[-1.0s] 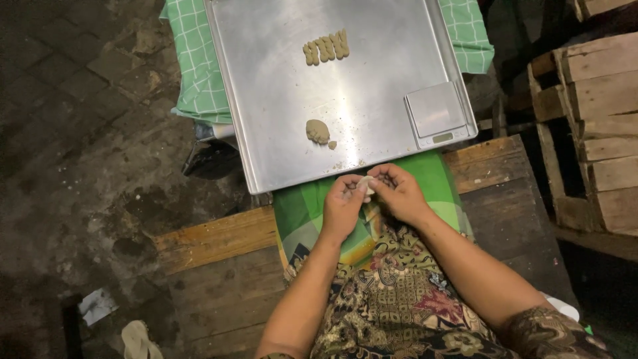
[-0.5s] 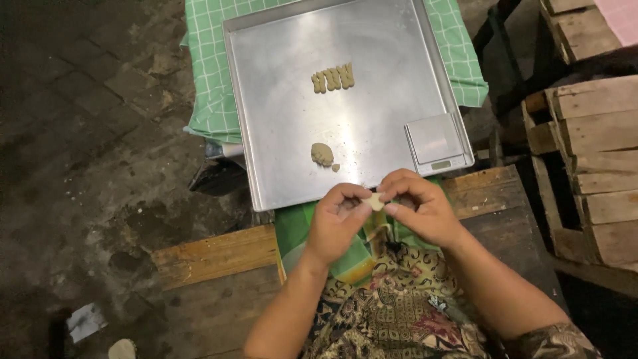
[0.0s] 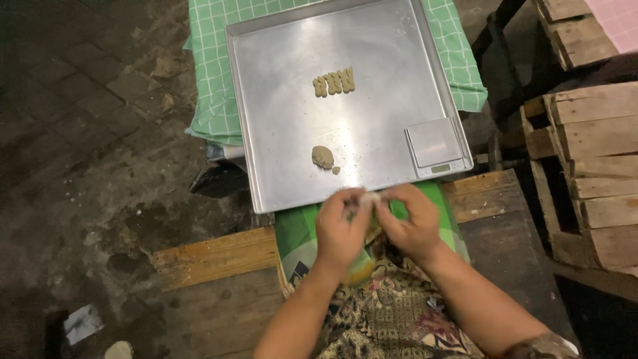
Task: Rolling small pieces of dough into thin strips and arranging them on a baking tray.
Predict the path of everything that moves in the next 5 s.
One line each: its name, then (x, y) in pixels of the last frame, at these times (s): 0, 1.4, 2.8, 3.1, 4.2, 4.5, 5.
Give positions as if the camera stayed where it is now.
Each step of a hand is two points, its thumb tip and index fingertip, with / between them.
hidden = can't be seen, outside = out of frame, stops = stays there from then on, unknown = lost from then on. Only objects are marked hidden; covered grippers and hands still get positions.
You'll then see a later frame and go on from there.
small piece of pale dough: (370, 198) (372, 210) (377, 221) (378, 224) (377, 221) (376, 226) (379, 219)
left hand: (371, 203)/(365, 198) (365, 210)/(365, 214) (369, 225)/(371, 238) (369, 224)/(369, 240) (368, 220)/(367, 233) stops
right hand: (373, 205)/(379, 197) (368, 215)/(367, 206) (379, 229)/(374, 209) (381, 225)/(372, 209) (386, 217)/(374, 201) (381, 223)/(373, 215) (385, 225)/(392, 198)

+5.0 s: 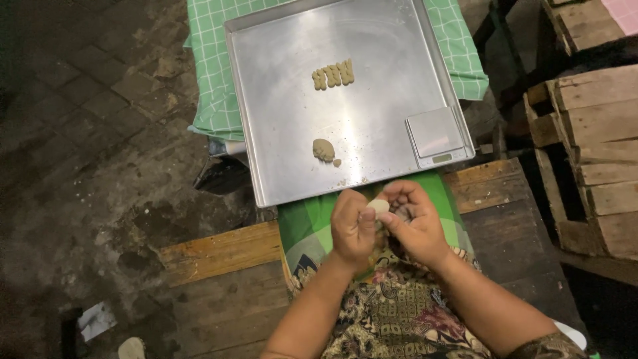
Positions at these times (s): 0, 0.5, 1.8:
left hand: (368, 208)/(369, 222) (366, 217)/(375, 222) (375, 199)/(373, 197)
right hand: (384, 213)/(391, 186) (384, 209)/(380, 198) (376, 200)/(376, 197)

